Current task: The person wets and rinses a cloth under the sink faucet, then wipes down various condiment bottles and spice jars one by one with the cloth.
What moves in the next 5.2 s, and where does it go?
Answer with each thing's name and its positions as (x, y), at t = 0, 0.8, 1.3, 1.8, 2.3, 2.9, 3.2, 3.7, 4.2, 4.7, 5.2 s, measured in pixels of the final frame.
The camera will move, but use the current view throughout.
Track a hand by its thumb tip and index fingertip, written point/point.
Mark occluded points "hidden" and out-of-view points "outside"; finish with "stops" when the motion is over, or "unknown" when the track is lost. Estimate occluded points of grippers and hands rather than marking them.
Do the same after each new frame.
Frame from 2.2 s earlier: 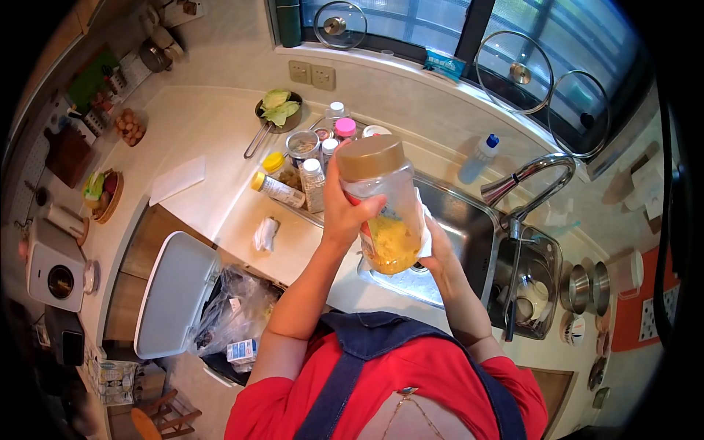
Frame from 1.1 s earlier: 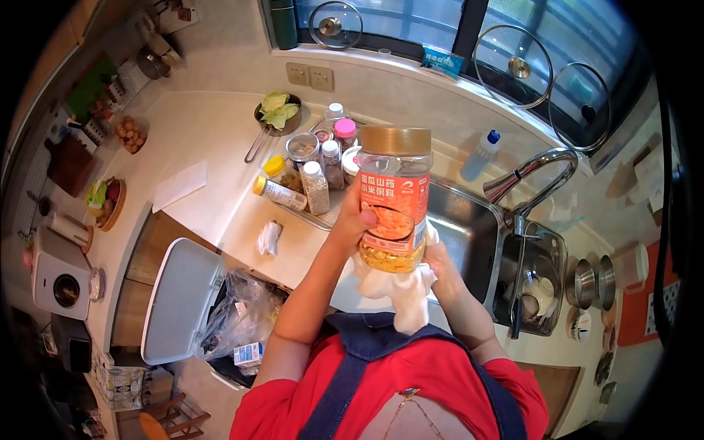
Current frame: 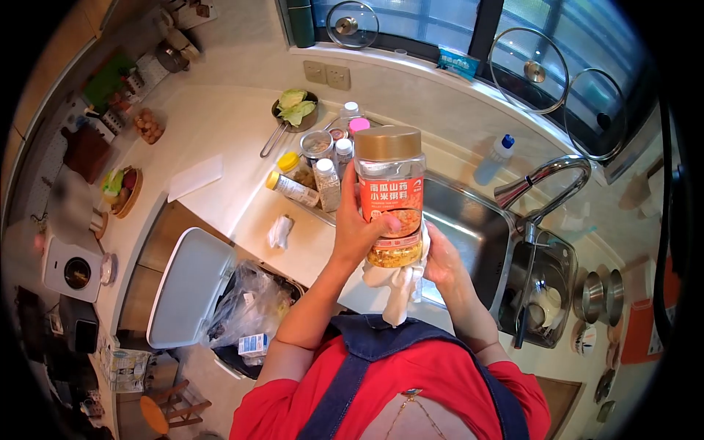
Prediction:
large gold-lidded jar with orange label: (391, 198) (351, 240) (329, 243) (260, 219) (239, 189) stops
white wiping cloth: (398, 284) (393, 312) (378, 306) (346, 256) (360, 225) (371, 222) (351, 164) (384, 173) (374, 180) (381, 184) (379, 205)
slim green spice bottle with yellow cap: (293, 189) (293, 189) (293, 189) (293, 189) (293, 189) (276, 182) (331, 205) (372, 210) (372, 221) (373, 223) (375, 181)
left hand: (401, 220)/(357, 159) (340, 269)/(309, 217) (316, 256)/(296, 226) (269, 231)/(238, 206) (250, 194)/(222, 181) (279, 177)/(270, 172) (324, 184)/(338, 168) (388, 234)/(372, 201) (364, 214)/(389, 223) (384, 232)/(362, 201) (375, 222)/(345, 186)
right hand: (419, 219)/(397, 215) (393, 249)/(371, 251) (377, 253)/(357, 255) (355, 238)/(348, 230) (386, 211)/(368, 204) (401, 212)/(383, 202) (343, 202)/(349, 160) (393, 169)/(402, 156) (399, 170)/(394, 160) (374, 183)/(394, 166) (367, 208)/(368, 197)

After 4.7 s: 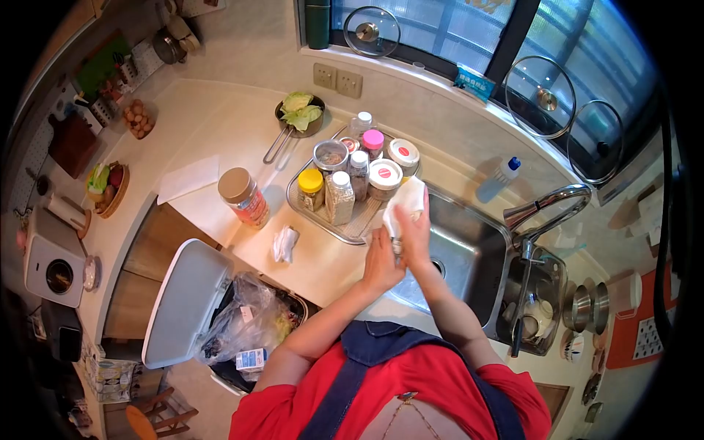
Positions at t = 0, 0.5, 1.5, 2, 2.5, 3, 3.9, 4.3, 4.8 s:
large gold-lidded jar with orange label: (244, 198) (244, 198) (244, 198) (244, 198) (244, 198) (244, 198) (244, 198) (244, 198) (286, 147)
white wiping cloth: (406, 206) (402, 226) (353, 260) (361, 259) (356, 261) (360, 254) (369, 248) (384, 254) (399, 265)
slim green spice bottle with yellow cap: (396, 244) (399, 202) (274, 222) (254, 215) (257, 213) (262, 213) (263, 214) (263, 214) (280, 172)
left hand: (404, 253)/(384, 221) (397, 243)/(368, 204) (287, 216)/(273, 209) (269, 209)/(246, 200) (276, 213)/(242, 198) (273, 219)/(242, 190) (237, 146)/(241, 147) (266, 222)/(238, 196) (294, 186)/(277, 164)
right hand: (401, 204)/(418, 187) (391, 229)/(391, 217) (359, 248)/(355, 240) (364, 252)/(360, 244) (358, 255)/(354, 248) (362, 249)/(362, 242) (367, 233)/(368, 233) (387, 237)/(386, 228) (407, 249)/(410, 245)

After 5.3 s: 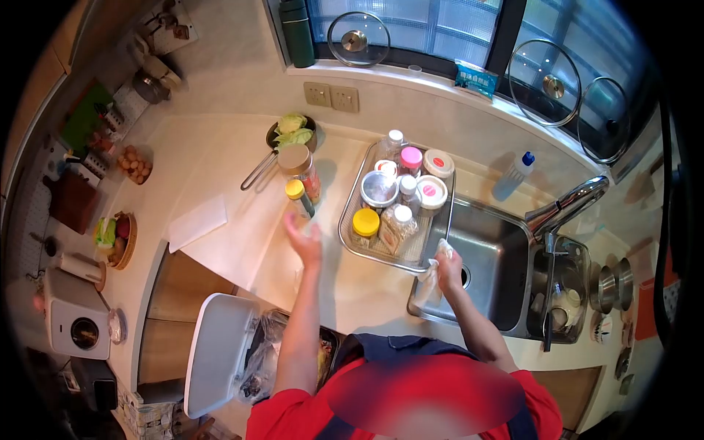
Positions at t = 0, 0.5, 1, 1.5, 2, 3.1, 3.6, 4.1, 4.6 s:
white wiping cloth: (432, 275) (450, 270) (435, 295) (469, 275) (451, 256) (442, 247) (467, 244) (457, 271) (447, 282)
yellow-lidded pickle jar: (365, 228) (360, 223) (413, 316) (447, 303) (437, 271) (431, 255) (445, 250) (438, 244) (422, 260)
left hand: (319, 223)/(288, 212) (370, 231)/(350, 209) (420, 264)/(440, 255) (443, 278)/(460, 261) (457, 286)/(435, 245) (444, 280)/(438, 253) (449, 283)/(423, 242) (437, 270)/(409, 234) (427, 257)/(418, 223)
right hand: (438, 256)/(437, 250) (466, 255)/(456, 248) (439, 284)/(424, 268) (493, 254)/(466, 247) (455, 227)/(449, 227) (437, 252)/(458, 222) (459, 231)/(438, 224) (453, 246)/(438, 223) (413, 280)/(422, 234)

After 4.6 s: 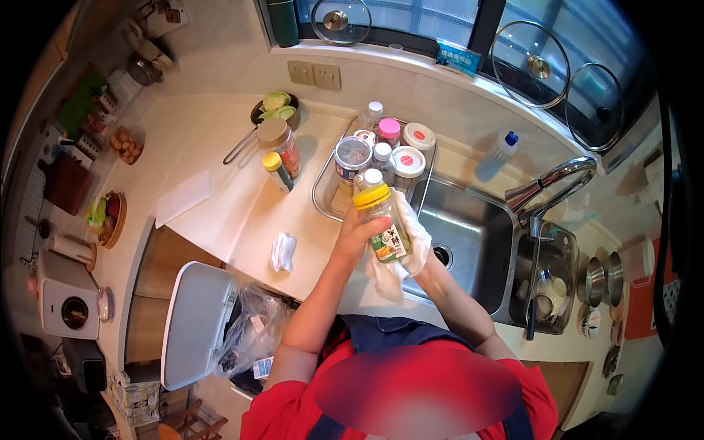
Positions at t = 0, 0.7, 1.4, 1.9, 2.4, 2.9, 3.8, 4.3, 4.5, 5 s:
white wiping cloth: (409, 247) (400, 254) (384, 260) (418, 248) (450, 206) (418, 211) (438, 210) (442, 195) (438, 193) (384, 215)
yellow-lidded pickle jar: (383, 223) (374, 223) (273, 195) stops
clear grain bottle with white cap: (371, 180) (371, 180) (371, 180) (370, 190) (387, 199) (420, 267) (416, 239) (415, 248) (424, 243) (384, 212)
left hand: (389, 221)/(383, 189) (386, 222)/(367, 195) (285, 198)/(260, 184) (386, 210)/(350, 180) (380, 209)/(361, 181) (400, 231)/(416, 222) (409, 265)/(399, 229) (375, 228)/(424, 233) (397, 240)/(426, 236) (365, 218)/(386, 208)
right hand: (373, 244)/(383, 196) (402, 207)/(379, 207) (396, 218)/(361, 244) (445, 223)/(416, 224) (432, 193)/(433, 178) (419, 209)/(415, 197) (427, 201)/(423, 191) (443, 202)/(449, 195) (428, 190)/(422, 187) (385, 254)/(391, 223)

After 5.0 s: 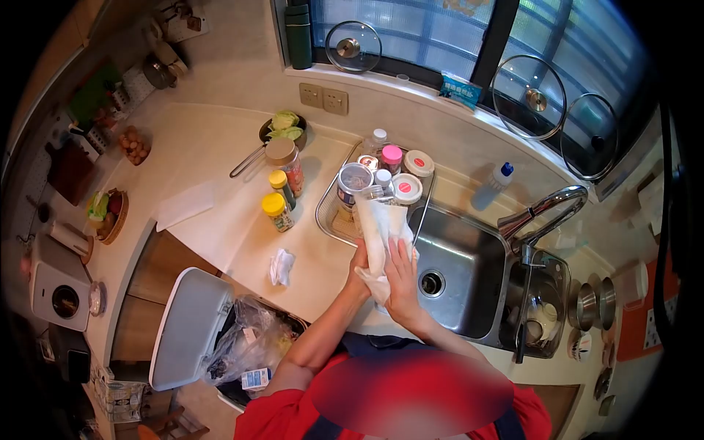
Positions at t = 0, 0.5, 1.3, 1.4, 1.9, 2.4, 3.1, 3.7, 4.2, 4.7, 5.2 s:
white wiping cloth: (382, 236) (434, 223) (398, 231) (395, 234) (375, 262) (363, 276) (399, 256) (380, 240) (390, 246) (406, 215) (495, 221)
clear grain bottle with white cap: (382, 233) (407, 251) (376, 230) (370, 232) (343, 237) (250, 231) (255, 227) stops
clear-lidded jar with blue label: (355, 183) (355, 183) (355, 183) (355, 183) (355, 183) (355, 183) (355, 182) (372, 238) (384, 256) (407, 257) (425, 275)
left hand: (364, 239)/(383, 231) (393, 267)/(410, 242) (390, 265)/(389, 238) (378, 264)/(389, 239) (356, 259)/(350, 235) (264, 238)/(247, 230) (368, 201)/(331, 170) (388, 253)/(371, 207) (411, 265)/(389, 219) (408, 291)/(400, 228) (427, 305)/(419, 247)
right hand: (380, 273)/(388, 244) (421, 207)/(409, 202) (394, 225)/(394, 203) (393, 237)/(394, 213) (373, 258)/(377, 238) (370, 272)/(363, 258) (412, 261)/(406, 243) (377, 264)/(391, 226) (387, 207)/(401, 215) (436, 221)/(411, 219) (534, 206)/(485, 201)

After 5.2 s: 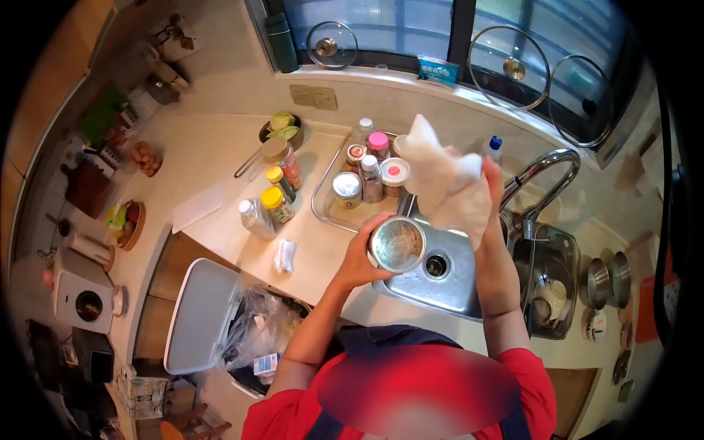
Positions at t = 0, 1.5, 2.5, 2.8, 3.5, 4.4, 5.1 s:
white wiping cloth: (445, 181) (480, 246) (382, 254) (391, 236) (421, 220) (386, 268) (402, 259)
clear-lidded jar with blue label: (397, 245) (443, 234) (345, 219) (356, 203) (382, 211) (305, 241) (295, 215)
left hand: (401, 274)/(386, 217) (436, 257)/(422, 205) (314, 205)/(348, 186) (327, 189)/(347, 179) (342, 200)/(385, 193) (325, 253)/(295, 229) (337, 212)/(308, 186)
right hand: (486, 162)/(432, 164) (467, 205)/(436, 201) (354, 246)/(363, 203) (381, 206)/(388, 179) (428, 201)/(417, 174) (381, 246)/(367, 241) (401, 249)/(393, 236)

